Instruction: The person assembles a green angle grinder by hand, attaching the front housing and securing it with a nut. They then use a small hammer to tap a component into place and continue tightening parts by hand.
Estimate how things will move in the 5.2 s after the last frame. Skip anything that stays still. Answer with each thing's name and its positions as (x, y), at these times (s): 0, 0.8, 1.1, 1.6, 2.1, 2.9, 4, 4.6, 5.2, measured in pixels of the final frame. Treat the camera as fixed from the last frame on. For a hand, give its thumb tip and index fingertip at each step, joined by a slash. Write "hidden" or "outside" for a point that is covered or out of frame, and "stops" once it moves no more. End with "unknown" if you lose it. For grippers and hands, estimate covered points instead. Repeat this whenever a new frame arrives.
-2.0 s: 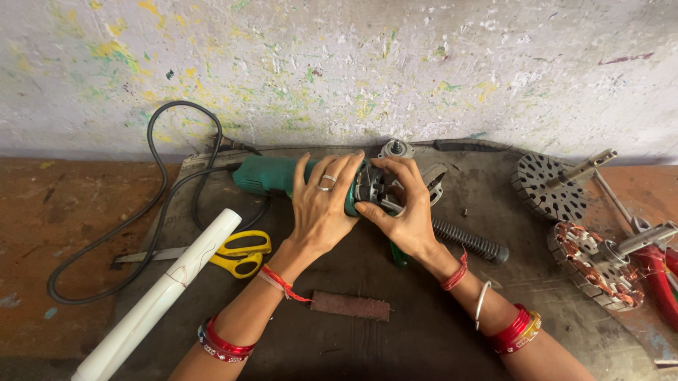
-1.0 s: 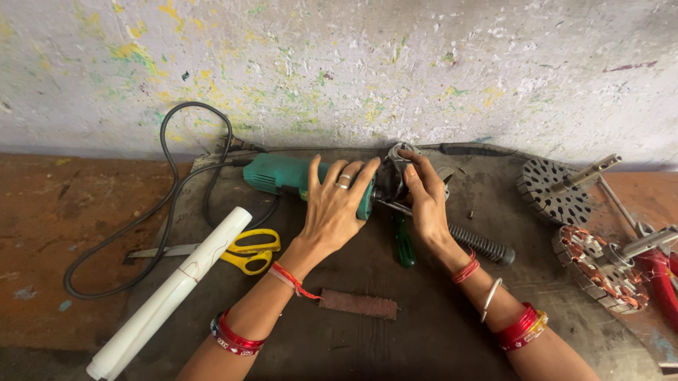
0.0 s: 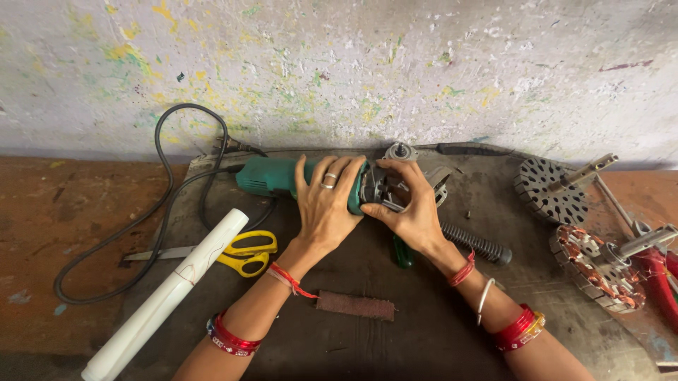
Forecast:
black plastic baffle ring: (372, 184) (389, 177) (370, 182) (370, 186) (372, 191) (373, 186) (398, 165) (390, 186) (378, 193)
left hand: (367, 205)/(362, 157) (359, 203)/(351, 153) (363, 202)/(358, 156) (368, 205)/(364, 158) (369, 216)/(366, 159) (364, 209)/(363, 154) (361, 216)/(361, 160) stops
right hand: (364, 209)/(381, 164) (410, 179)/(396, 149) (364, 204)/(378, 158) (360, 211)/(373, 165) (365, 216)/(374, 171) (368, 211)/(380, 166) (398, 185)/(411, 157) (382, 213)/(381, 158) (377, 220)/(385, 174)

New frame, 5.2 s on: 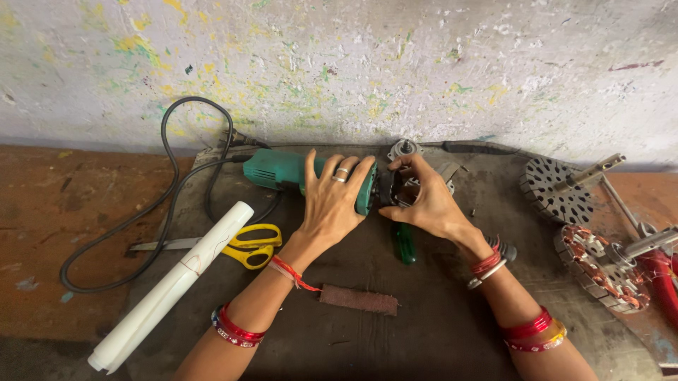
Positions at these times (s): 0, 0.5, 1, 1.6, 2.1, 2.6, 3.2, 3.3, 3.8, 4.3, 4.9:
black plastic baffle ring: (386, 187) (392, 189) (387, 186) (387, 183) (384, 191) (383, 188) (385, 190) (384, 190) (431, 172) (402, 170) (478, 148)
left hand: (367, 211)/(370, 158) (366, 211)/(371, 158) (366, 213)/(371, 157) (366, 211)/(372, 157) (374, 214)/(371, 156) (372, 212)/(370, 156) (373, 215)/(371, 157) (375, 213)/(371, 156) (367, 209)/(371, 157) (376, 225)/(378, 150) (426, 213)/(424, 157)
right hand: (385, 214)/(393, 169) (390, 215)/(398, 174) (379, 210)/(394, 169) (381, 205)/(393, 161) (378, 225)/(389, 168) (379, 217)/(396, 169) (377, 220)/(386, 170) (375, 222)/(386, 171) (419, 168)/(428, 145) (396, 180)/(428, 165) (512, 133)/(486, 137)

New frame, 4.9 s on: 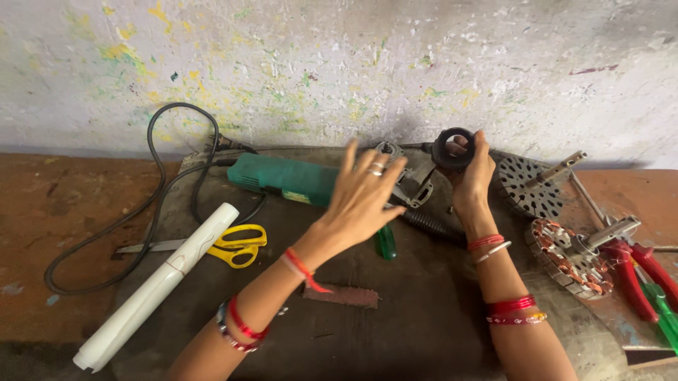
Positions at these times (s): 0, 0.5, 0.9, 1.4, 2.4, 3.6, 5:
black plastic baffle ring: (453, 148) (465, 144) (454, 149) (400, 148) (379, 160) (367, 155) (368, 151)
metal gear housing: (413, 186) (418, 178) (401, 134) (354, 139) (363, 148) (360, 147) (361, 124)
left hand: (404, 210)/(401, 156) (423, 167)/(408, 170) (368, 111)/(383, 116) (324, 133)/(340, 134) (367, 181)/(354, 134) (349, 158)/(346, 134) (357, 173)/(349, 134)
right hand: (484, 133)/(460, 138) (499, 131)/(474, 131) (494, 139)/(463, 134) (438, 118)/(402, 137) (409, 134)/(392, 126) (396, 138)/(384, 130) (398, 151)/(398, 124)

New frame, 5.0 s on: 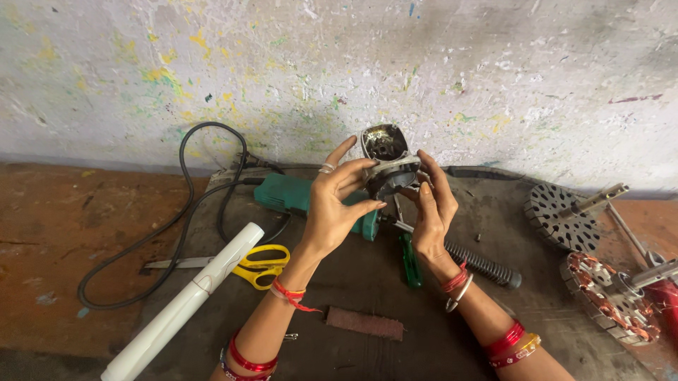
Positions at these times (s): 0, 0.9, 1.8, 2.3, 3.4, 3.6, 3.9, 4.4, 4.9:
black plastic baffle ring: (393, 181) (385, 182) (375, 183) (380, 182) (380, 183) (379, 182) (380, 185) (391, 177) (399, 180)
metal gear housing: (388, 157) (384, 175) (373, 180) (370, 179) (363, 183) stops
left hand: (382, 203)/(374, 163) (368, 179)/(362, 160) (360, 175)/(355, 166) (361, 172)/(359, 160) (374, 214)/(359, 155) (373, 213)/(358, 155) (378, 215)/(360, 157) (368, 213)/(356, 157) (368, 210)/(355, 156)
right hand: (424, 182)/(424, 154) (417, 179)/(412, 159) (402, 185)/(400, 155) (369, 213)/(388, 150) (368, 214)/(386, 154) (366, 213)/(389, 153) (363, 217)/(392, 151) (387, 202)/(402, 146) (401, 204)/(401, 157)

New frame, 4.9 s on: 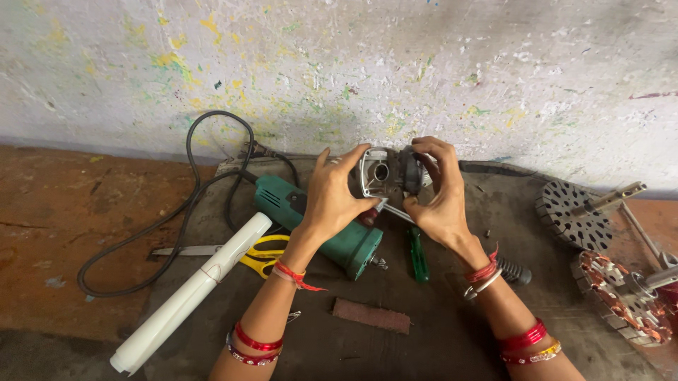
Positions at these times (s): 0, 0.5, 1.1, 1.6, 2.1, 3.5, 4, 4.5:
black plastic baffle ring: (412, 171) (416, 166) (391, 177) (393, 174) (390, 173) (393, 170) (392, 173) (394, 178)
right hand: (412, 196)/(415, 148) (406, 187)/(423, 149) (391, 214)/(392, 152) (387, 207)/(397, 145) (386, 205)/(394, 147) (390, 203)/(405, 144) (389, 206)/(398, 150) (380, 217)/(392, 150)

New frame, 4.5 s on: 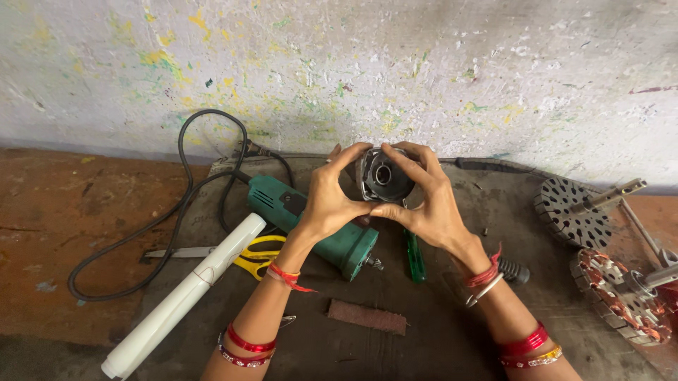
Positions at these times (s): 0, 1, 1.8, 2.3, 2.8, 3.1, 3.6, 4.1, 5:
black plastic baffle ring: (389, 177) (387, 183) (382, 184) (377, 182) (375, 185) (374, 186) (376, 188) (392, 179) (405, 197)
metal gear housing: (371, 175) (373, 179) (377, 159) (374, 156) (372, 159) (373, 159) (374, 162) (375, 180) (374, 176)
left hand: (382, 204)/(369, 147) (380, 207)/(373, 153) (362, 181)/(362, 161) (364, 179)/(358, 156) (366, 181)/(353, 159) (366, 181)/(354, 158) (368, 184)/(357, 160) (380, 213)/(373, 157) (381, 199)/(361, 146)
right hand: (375, 217)/(387, 149) (369, 214)/(388, 151) (372, 211)/(393, 146) (390, 192)/(394, 159) (389, 193)/(394, 161) (390, 192)/(394, 164) (390, 193)/(395, 164) (408, 171)/(408, 157) (397, 205)/(402, 157)

